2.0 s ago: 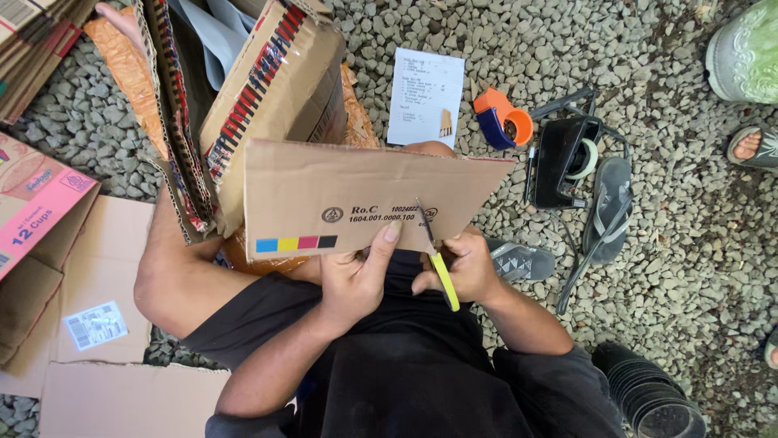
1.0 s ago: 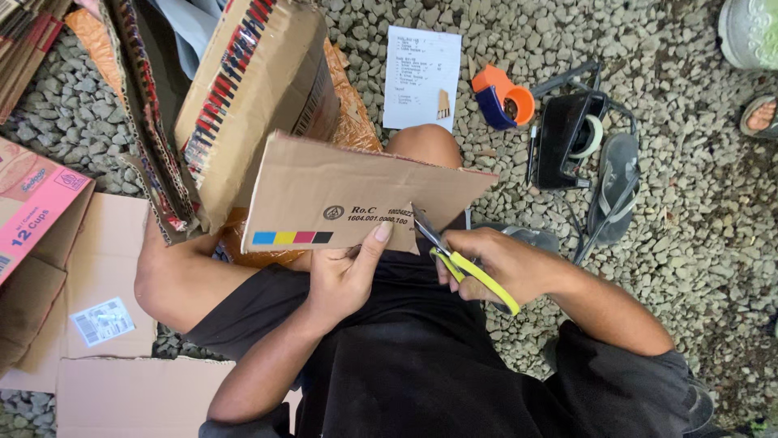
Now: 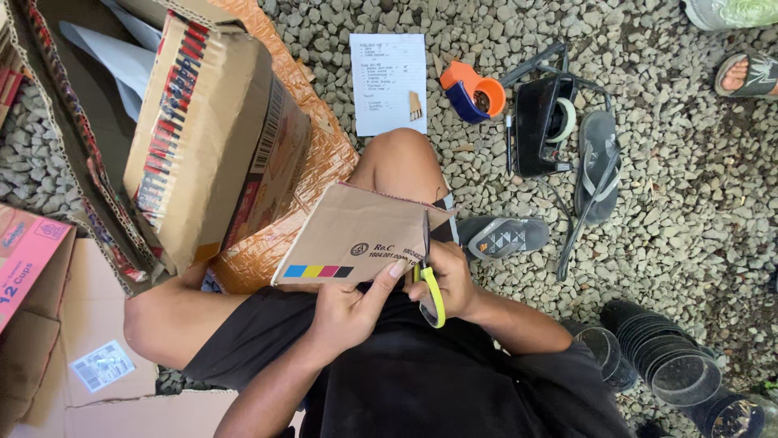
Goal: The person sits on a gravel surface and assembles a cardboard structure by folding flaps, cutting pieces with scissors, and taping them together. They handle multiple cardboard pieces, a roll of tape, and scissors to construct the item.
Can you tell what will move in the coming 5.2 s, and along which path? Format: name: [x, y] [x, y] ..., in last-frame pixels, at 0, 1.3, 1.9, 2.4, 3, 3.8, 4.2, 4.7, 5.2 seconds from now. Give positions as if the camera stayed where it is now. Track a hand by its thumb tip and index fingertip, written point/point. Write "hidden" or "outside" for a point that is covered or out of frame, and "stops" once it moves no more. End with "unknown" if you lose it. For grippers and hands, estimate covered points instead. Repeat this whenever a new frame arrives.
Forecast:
cardboard piece with colored squares: [362, 237] [360, 204] [224, 112] [194, 92] [263, 157] [320, 252] [359, 247] [349, 250] [357, 254]
yellow-handled scissors: [428, 270] [445, 178] [456, 163] [456, 163] [456, 163] [456, 163] [470, 174] [458, 211] [416, 253]
triangular cardboard box: [170, 140] [170, 140] [116, 30] [169, 57] [186, 170] stops
left hand: [393, 270]/[401, 260] [367, 258]/[373, 233] [116, 132]/outside [150, 126]/[62, 38] [111, 217]/[56, 192] [303, 275]/[311, 261] [344, 262]/[351, 251] [330, 260]/[338, 248] [340, 264]/[349, 252]
right hand: [412, 298]/[400, 262] [400, 210]/[399, 204] [256, 152]/[198, 114] [223, 149]/[168, 104] [294, 204]/[251, 164] [489, 174]/[490, 165] [455, 189]/[478, 181] [464, 260]/[452, 231] [419, 300]/[431, 266]

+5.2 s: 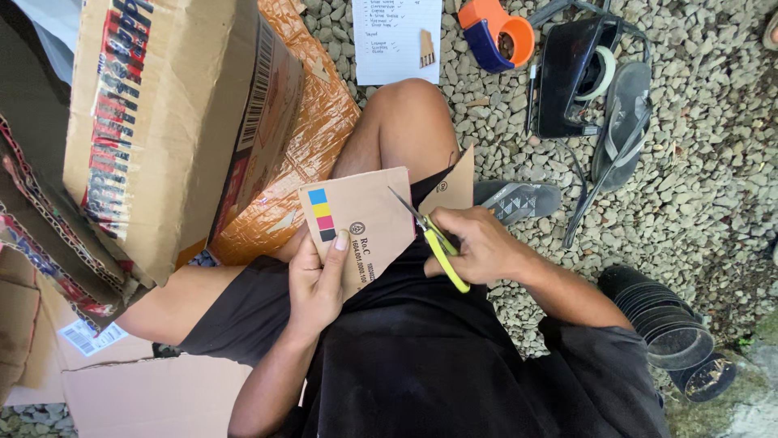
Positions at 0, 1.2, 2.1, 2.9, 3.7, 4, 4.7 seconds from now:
cardboard piece with colored squares: [360, 226] [374, 196] [152, 23] [135, 43] [87, 0] [77, 1] [124, 20]
yellow-handled scissors: [433, 237] [484, 141] [496, 123] stops
triangular cardboard box: [146, 140] [146, 140] [122, 16] [130, 28] [121, 26] [112, 29] [156, 57]
left hand: [341, 237]/[350, 222] [354, 215]/[362, 201] [104, 69]/outside [90, 98]/outside [85, 91]/outside [76, 100]/outside [123, 67]/outside
right hand: [425, 274]/[439, 238] [441, 180]/[438, 146] [233, 82]/[129, 40] [203, 79]/[120, 35] [191, 129]/[95, 59] [180, 121]/[85, 46] [200, 146]/[136, 68]

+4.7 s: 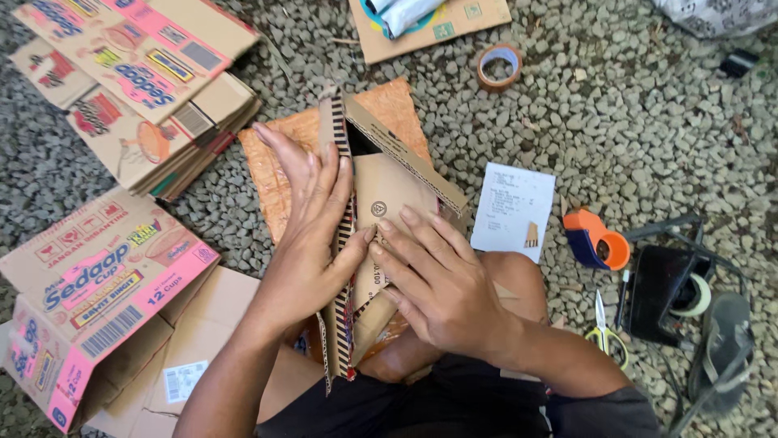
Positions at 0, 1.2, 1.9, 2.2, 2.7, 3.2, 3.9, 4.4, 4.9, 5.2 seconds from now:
cardboard piece with colored squares: [383, 213] [371, 233] [374, 229] [378, 229] [381, 227] [386, 222] [380, 218] [459, 294] [558, 263] [510, 292]
triangular cardboard box: [377, 225] [360, 232] [363, 232] [369, 225] [374, 222] [378, 214] [380, 219] [380, 202] [377, 211] [377, 213]
left hand: [365, 231]/[349, 154] [344, 235]/[318, 164] [346, 222]/[347, 164] [355, 223]/[346, 164] [375, 221]/[350, 152] [382, 215]/[356, 149] [353, 216]/[318, 147] [340, 204]/[326, 135] [392, 220]/[388, 157] [393, 223]/[383, 168]
right hand: [389, 286]/[382, 240] [411, 229]/[404, 191] [410, 220]/[400, 186] [412, 216]/[401, 184] [410, 224]/[406, 182] [414, 217]/[411, 177] [401, 286]/[394, 233] [494, 321]/[496, 317] [561, 290]/[581, 283] [525, 321]/[549, 311]

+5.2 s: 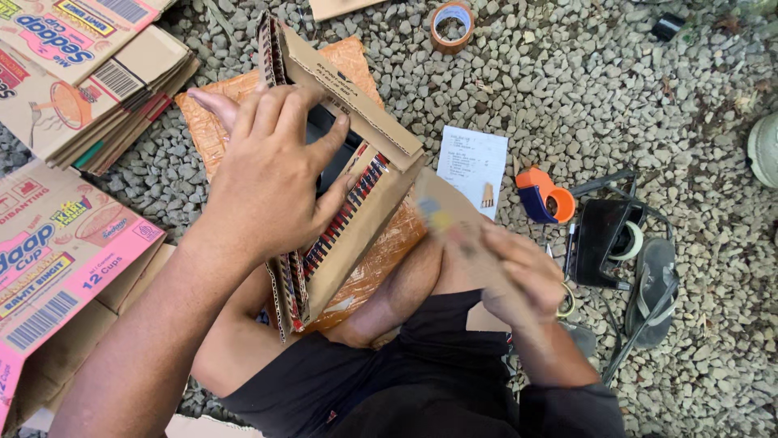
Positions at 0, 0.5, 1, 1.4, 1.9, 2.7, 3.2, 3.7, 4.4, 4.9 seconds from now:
cardboard piece with colored squares: [468, 243] [386, 186] [377, 176] [369, 164] [336, 152] [337, 137] [334, 136] [337, 134] [344, 134] [355, 136]
triangular cardboard box: [334, 176] [329, 178] [323, 177] [321, 172] [325, 170] [331, 168] [329, 166] [333, 168] [334, 160] [345, 163]
left hand: [351, 178]/[338, 120] [346, 174]/[336, 133] [279, 172]/[279, 135] [287, 176]/[287, 137] [293, 188]/[296, 147] [293, 195]/[296, 163] [280, 192]/[260, 114] [295, 198]/[272, 124] [295, 186]/[285, 130] [319, 173]/[317, 112]
right hand: [482, 270]/[504, 258] [419, 225]/[399, 194] [411, 216]/[394, 175] [404, 213]/[386, 170] [364, 183]/[352, 157] [370, 162]/[346, 142] [362, 221]/[305, 170] [356, 213]/[305, 165] [337, 226]/[308, 176] [338, 223]/[321, 181]

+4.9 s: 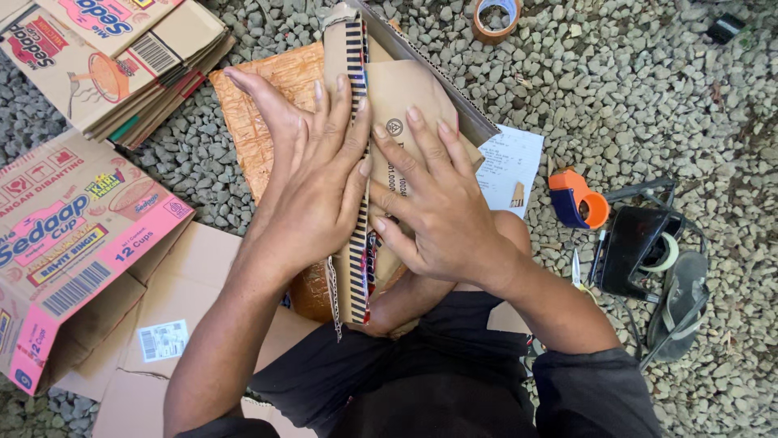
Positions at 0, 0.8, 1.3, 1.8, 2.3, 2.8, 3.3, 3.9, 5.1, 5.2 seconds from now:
cardboard piece with colored squares: [401, 131] [411, 141] [405, 150] [402, 152] [406, 165] [416, 159] [426, 151] [412, 153] [410, 171] [409, 172]
triangular cardboard box: [389, 158] [394, 171] [391, 168] [388, 170] [394, 171] [395, 170] [402, 169] [397, 166] [395, 187] [394, 183]
left hand: [361, 167]/[365, 104] [364, 170]/[371, 103] [371, 171]/[375, 109] [378, 136]/[371, 69] [400, 94]/[405, 22] [415, 82]/[426, 52] [428, 79]/[436, 46] [391, 71]/[355, 4] [377, 160]/[326, 103] [379, 156]/[325, 95]
right hand: [377, 220]/[362, 176] [471, 74]/[454, 27] [420, 137]/[416, 64] [413, 139]/[410, 72] [418, 136]/[413, 75] [426, 158]/[443, 127] [373, 347]/[366, 262] [432, 126]/[439, 66] [416, 237]/[400, 119] [412, 235]/[396, 117]

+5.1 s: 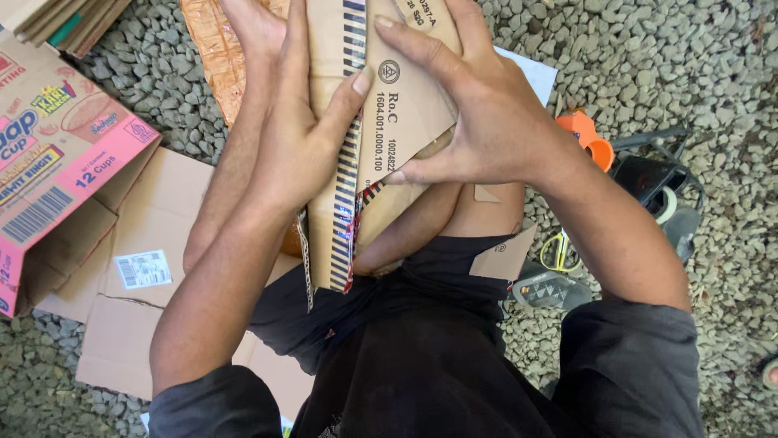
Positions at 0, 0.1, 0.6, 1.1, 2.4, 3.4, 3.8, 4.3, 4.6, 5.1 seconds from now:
cardboard piece with colored squares: [401, 103] [401, 104] [399, 113] [406, 106] [408, 152] [420, 159] [409, 140] [397, 180] [394, 158] [408, 209]
triangular cardboard box: [383, 122] [382, 117] [382, 120] [382, 121] [395, 158] [403, 166] [391, 154] [373, 188] [373, 165] [395, 210]
left hand: [363, 87]/[299, 5] [366, 82]/outside [368, 91]/outside [372, 80]/outside [396, 116]/[430, 32] [411, 132]/[443, 40] [384, 130]/[384, 22] [376, 172]/[367, 73] [362, 154]/[359, 54] [378, 197]/[342, 108]
right hand: [404, 183]/[392, 32] [400, 180]/[386, 27] [394, 185]/[422, 14] [399, 179]/[428, 16] [412, 239]/[393, 155] [419, 242]/[415, 222] [408, 230]/[407, 209] [415, 261]/[415, 218] [425, 208]/[428, 117] [446, 206]/[423, 154]

